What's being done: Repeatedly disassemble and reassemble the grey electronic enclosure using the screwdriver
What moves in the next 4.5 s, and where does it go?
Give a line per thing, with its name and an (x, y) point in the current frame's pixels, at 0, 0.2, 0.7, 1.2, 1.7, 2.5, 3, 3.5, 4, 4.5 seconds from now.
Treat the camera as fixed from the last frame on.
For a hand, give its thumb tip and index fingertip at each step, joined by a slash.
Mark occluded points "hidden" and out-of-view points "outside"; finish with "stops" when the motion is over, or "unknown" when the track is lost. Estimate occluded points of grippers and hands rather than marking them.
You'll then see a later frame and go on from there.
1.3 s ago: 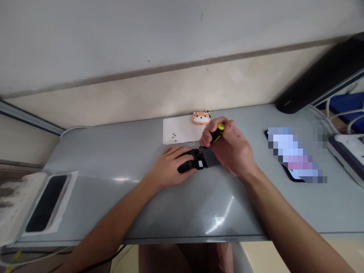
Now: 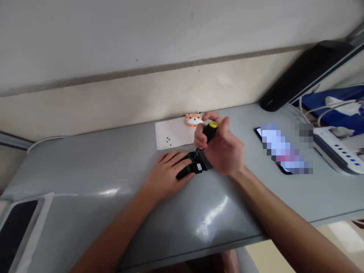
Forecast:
black and yellow screwdriver: (208, 133) (211, 135) (213, 135) (213, 134) (213, 135) (213, 133) (217, 132) (216, 134) (214, 137) (215, 140)
right hand: (223, 111)/(206, 124) (219, 116)/(210, 130) (215, 121)/(216, 129) (222, 114)/(215, 126) (220, 117)/(214, 126) (226, 115)/(214, 128) (237, 105)/(211, 125) (237, 107)/(211, 130) (233, 115)/(208, 135) (235, 116)/(210, 138)

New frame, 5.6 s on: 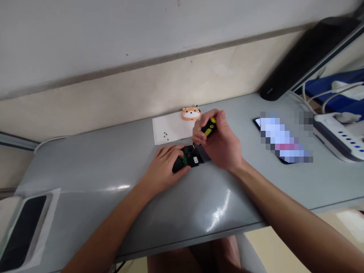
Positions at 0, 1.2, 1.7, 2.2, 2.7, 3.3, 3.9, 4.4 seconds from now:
black and yellow screwdriver: (208, 129) (206, 133) (207, 132) (207, 132) (204, 136) (203, 135) (202, 137) (206, 133)
left hand: (187, 165)/(183, 160) (188, 165)/(188, 157) (185, 166)/(187, 152) stops
right hand: (221, 105)/(205, 128) (224, 104)/(203, 131) (225, 106)/(204, 131) (226, 106)/(203, 132) (218, 116)/(198, 136) (219, 114)/(199, 136) (215, 118)/(197, 137) (223, 111)/(203, 133)

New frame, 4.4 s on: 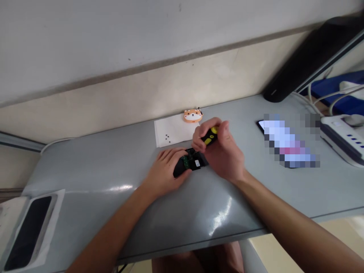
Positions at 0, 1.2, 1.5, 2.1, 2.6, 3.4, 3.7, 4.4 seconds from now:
black and yellow screwdriver: (208, 137) (182, 138) (180, 138) (175, 135) (179, 136) (186, 136) (186, 133) (184, 133)
left hand: (187, 168)/(189, 156) (171, 150)/(174, 154) (173, 150)/(176, 152) (172, 151)/(176, 153) stops
right hand: (225, 116)/(205, 137) (191, 114)/(184, 134) (187, 120)/(181, 135) (180, 111)/(174, 125) (181, 111)/(181, 126) (186, 109)/(186, 124) (190, 100)/(186, 121) (201, 101)/(182, 125)

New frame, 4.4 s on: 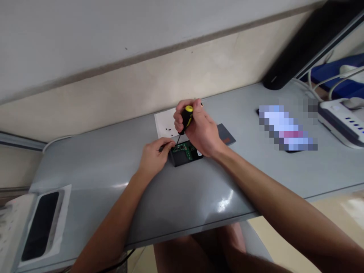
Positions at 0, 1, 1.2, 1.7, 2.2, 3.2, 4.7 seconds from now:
black and yellow screwdriver: (185, 121) (182, 125) (184, 123) (181, 127) (179, 129) (179, 125) (185, 125)
right hand: (202, 86)/(183, 113) (186, 101)/(186, 116) (194, 90)/(186, 113) (188, 97)/(185, 117) (186, 104)/(181, 124) (183, 107)/(179, 117) (198, 95)/(185, 122)

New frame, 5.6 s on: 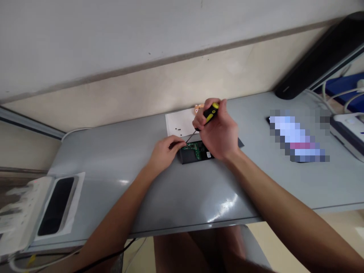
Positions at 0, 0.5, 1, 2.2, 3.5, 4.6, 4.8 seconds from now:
black and yellow screwdriver: (207, 116) (227, 107) (240, 113) (227, 140) (237, 142) (230, 148) (230, 149)
green circuit board: (197, 150) (197, 150) (197, 150) (196, 146) (212, 172) stops
grey enclosure base tray: (192, 155) (191, 154) (186, 152) (189, 148) (197, 152) (186, 146) (186, 146)
grey enclosure cover with red label: (241, 143) (241, 143) (241, 143) (217, 143) (220, 144) (215, 143) (216, 144)
left hand: (184, 141)/(184, 145) (184, 141)/(181, 144) (197, 126)/(194, 128) (198, 154)/(199, 134) (191, 144)/(195, 145) (173, 145)/(174, 139) (165, 142)/(167, 136)
right hand: (230, 87)/(208, 112) (262, 78)/(232, 99) (254, 106)/(229, 114) (221, 138)/(216, 138) (230, 145)/(224, 143) (217, 148)/(215, 145) (219, 149)/(216, 146)

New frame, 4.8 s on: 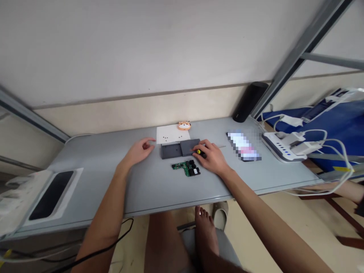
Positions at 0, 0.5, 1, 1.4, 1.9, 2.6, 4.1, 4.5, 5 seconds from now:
black and yellow screwdriver: (202, 153) (203, 153) (204, 156) (205, 157) (207, 156) (207, 154) (198, 166) (198, 171) (197, 172)
left hand: (155, 146)/(158, 144) (161, 149)/(163, 147) (187, 181)/(191, 169) (181, 177)/(188, 165) (163, 149)/(167, 149) (159, 148)/(159, 148) (155, 149)/(158, 144) (156, 149)/(160, 145) (157, 151)/(161, 148)
right hand: (194, 153)/(192, 151) (195, 153)/(193, 151) (198, 153)/(193, 150) (201, 155)/(194, 151) (202, 154)/(195, 152) (204, 154)/(197, 151) (194, 166)/(187, 165) (192, 169)/(184, 164) (186, 173)/(184, 165)

